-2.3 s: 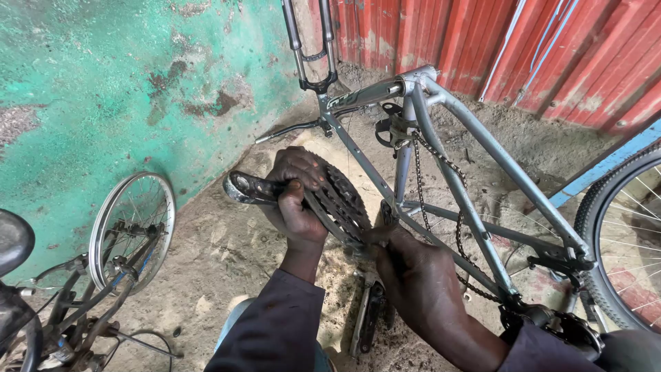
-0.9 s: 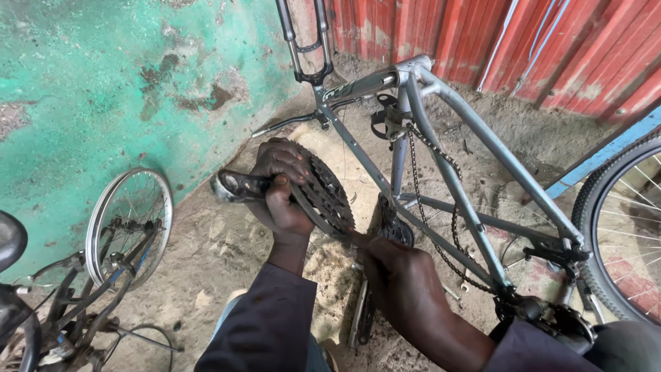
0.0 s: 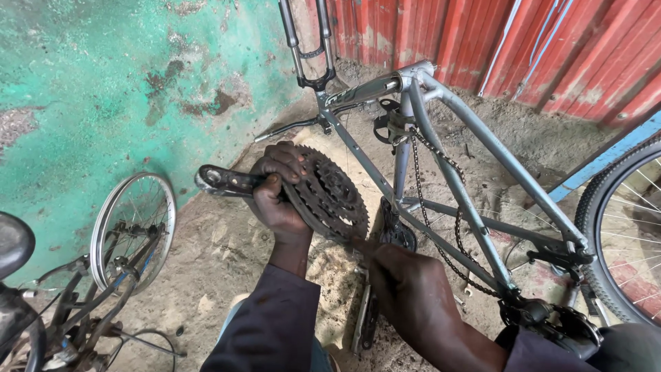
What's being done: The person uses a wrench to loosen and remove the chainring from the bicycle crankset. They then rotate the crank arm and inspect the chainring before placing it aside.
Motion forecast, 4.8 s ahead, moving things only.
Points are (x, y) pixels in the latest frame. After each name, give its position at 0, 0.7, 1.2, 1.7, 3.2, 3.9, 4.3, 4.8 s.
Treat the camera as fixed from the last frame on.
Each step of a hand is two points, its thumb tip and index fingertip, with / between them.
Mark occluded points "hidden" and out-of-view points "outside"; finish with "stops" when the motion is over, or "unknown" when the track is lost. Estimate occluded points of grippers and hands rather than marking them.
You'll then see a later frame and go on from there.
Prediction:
black crankset with chainrings and crank arm: (315, 193) (316, 193) (318, 192) (318, 192) (335, 207) (327, 207) stops
left hand: (280, 183)/(288, 185) (280, 179)/(290, 185) (282, 177)/(294, 183) (281, 176)/(290, 182) (312, 165)/(331, 180) (299, 166)/(310, 184) (317, 177)/(321, 192) (321, 184)/(323, 192)
right hand: (370, 258)/(355, 242) (369, 256)/(352, 242) (367, 256)/(347, 238) (361, 263)/(351, 249) (393, 222)/(380, 220) (373, 252)/(364, 259) (365, 252)/(362, 271) (366, 249)/(357, 267)

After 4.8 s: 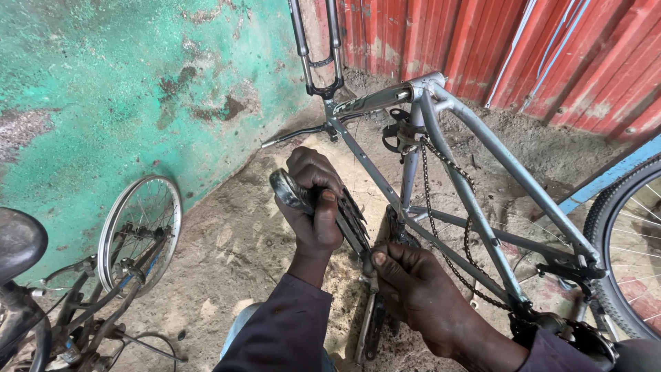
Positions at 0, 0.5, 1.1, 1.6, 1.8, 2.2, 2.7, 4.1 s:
black crankset with chainrings and crank arm: (344, 218) (346, 219) (353, 227) (348, 220) (346, 222) (345, 217) (345, 215) (368, 232)
left hand: (337, 193)/(337, 201) (336, 195)/(336, 203) (352, 205)/(348, 210) (336, 196)/(336, 201) (333, 199)/(333, 202) (332, 198)/(335, 203) (330, 197)/(336, 200) (366, 210)/(363, 215)
right hand: (376, 258)/(367, 276) (389, 271)/(371, 242) (378, 261)/(361, 248) (399, 264)/(389, 248) (396, 270)/(380, 255) (395, 267)/(380, 252) (398, 261)/(381, 249) (398, 254)/(389, 241)

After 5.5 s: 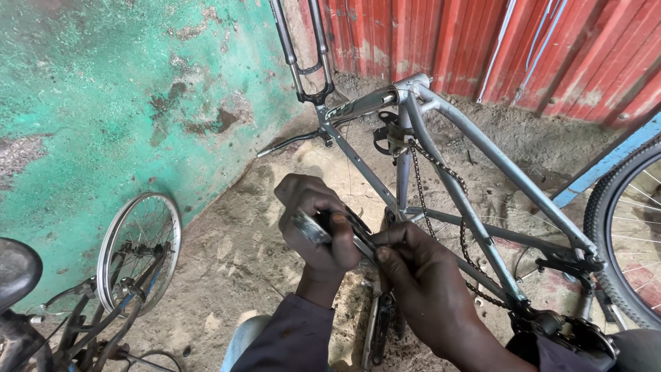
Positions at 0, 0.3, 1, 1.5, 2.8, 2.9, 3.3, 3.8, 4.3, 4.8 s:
black crankset with chainrings and crank arm: (355, 231) (338, 225) (339, 226) (338, 224) (353, 236) (353, 238) (346, 228) (345, 236) (342, 262) (377, 242)
thin metal pick tool: hidden hidden hidden hidden hidden hidden hidden (374, 226) (423, 207) (482, 184)
left hand: (347, 214)/(338, 215) (324, 208)/(318, 207) (324, 203)/(318, 207) (319, 205)/(314, 204) (346, 215)/(333, 217) (364, 224)/(340, 223) (343, 211)/(332, 211) (333, 204)/(319, 198) (304, 219)/(328, 213) (332, 238)/(366, 205)
right hand: (379, 259)/(373, 256) (392, 269)/(378, 253) (384, 268)/(370, 252) (390, 272)/(386, 266) (414, 269)/(373, 233) (407, 266)/(380, 238) (403, 265)/(379, 252) (387, 241)/(376, 236) (378, 255)/(399, 210) (456, 196)/(443, 221)

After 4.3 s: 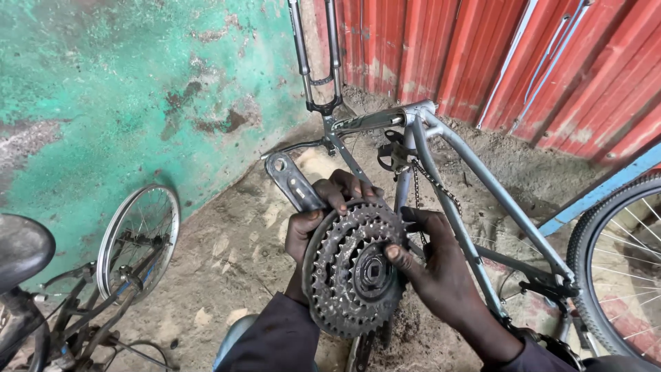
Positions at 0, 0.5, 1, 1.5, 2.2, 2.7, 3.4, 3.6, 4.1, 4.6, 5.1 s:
black crankset with chainrings and crank arm: (349, 260) (384, 244) (390, 221) (382, 206) (388, 203) (323, 227) (322, 238) (320, 236) (339, 230) (350, 230) (346, 245)
thin metal pick tool: (430, 215) (488, 198) (430, 214) hidden hidden (381, 238) (375, 248) (374, 250) (366, 241) (386, 266) (392, 248)
left hand: (319, 215)/(342, 211) (342, 236)/(376, 208) (388, 260)/(381, 212) (395, 250)/(413, 216) (339, 218)/(371, 211) (310, 207)/(329, 199) (295, 204)/(319, 189) (293, 206)/(319, 187) (288, 216)/(312, 192) (289, 231)/(306, 201) (284, 202)/(322, 205)
right hand: (383, 257)/(405, 216) (463, 207)/(448, 230) (442, 217)/(458, 222) (434, 234)/(434, 232) (432, 225)/(423, 235) (399, 243)/(397, 258) (384, 254)/(401, 265) (385, 258)/(403, 276) (380, 248)/(377, 248) (384, 273)/(376, 221) (370, 267)/(372, 234)

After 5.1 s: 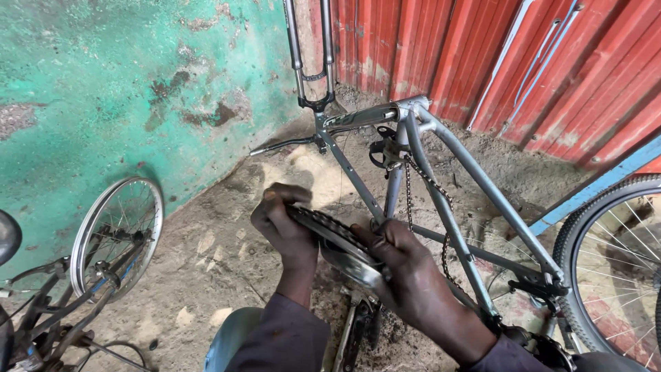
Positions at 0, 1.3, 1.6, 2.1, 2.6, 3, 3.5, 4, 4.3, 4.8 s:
black crankset with chainrings and crank arm: (333, 240) (303, 243) (309, 246) (311, 247) (300, 243) (298, 251) (302, 251) (306, 260) (296, 259) (289, 245)
thin metal pick tool: (379, 243) (363, 273) (368, 274) (367, 275) (356, 278) (352, 276) (357, 275) (350, 281) (346, 285) (352, 286)
left hand: (268, 195)/(308, 199) (225, 193)/(265, 204) (239, 197)/(281, 210) (236, 204)/(282, 213) (217, 203)/(259, 209) (229, 195)/(275, 214) (245, 207)/(276, 218) (277, 211)/(285, 224) (237, 209)/(275, 221) (213, 195)/(258, 206)
right hand: (357, 263)/(359, 229) (385, 282)/(367, 269) (375, 286)/(368, 270) (375, 286)/(368, 278) (365, 282)/(361, 299) (360, 284)/(362, 308) (373, 284)/(368, 309) (387, 277)/(388, 296) (354, 296)/(357, 309) (376, 297)/(375, 310)

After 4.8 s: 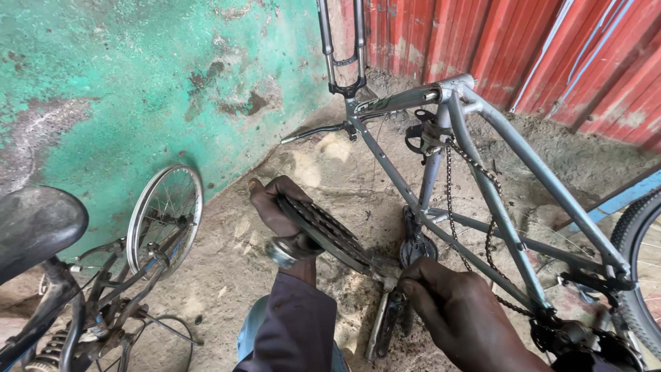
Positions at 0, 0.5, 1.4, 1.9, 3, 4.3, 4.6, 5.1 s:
black crankset with chainrings and crank arm: (323, 236) (338, 240) (338, 239) (346, 240) (359, 256) (336, 242) (349, 248) (351, 255)
left hand: (250, 185)/(293, 196) (266, 185)/(311, 197) (265, 185)/(308, 198) (285, 168)/(314, 201) (316, 189)/(331, 204) (260, 200)/(313, 209) (278, 211)/(315, 204) (284, 224)/(319, 210)
right hand: (413, 291)/(412, 304) (399, 281)/(398, 296) (409, 285)/(410, 291) (426, 280)/(418, 272) (402, 282)/(396, 282) (404, 297)/(398, 285) (395, 290)/(393, 283) (394, 291)/(391, 288)

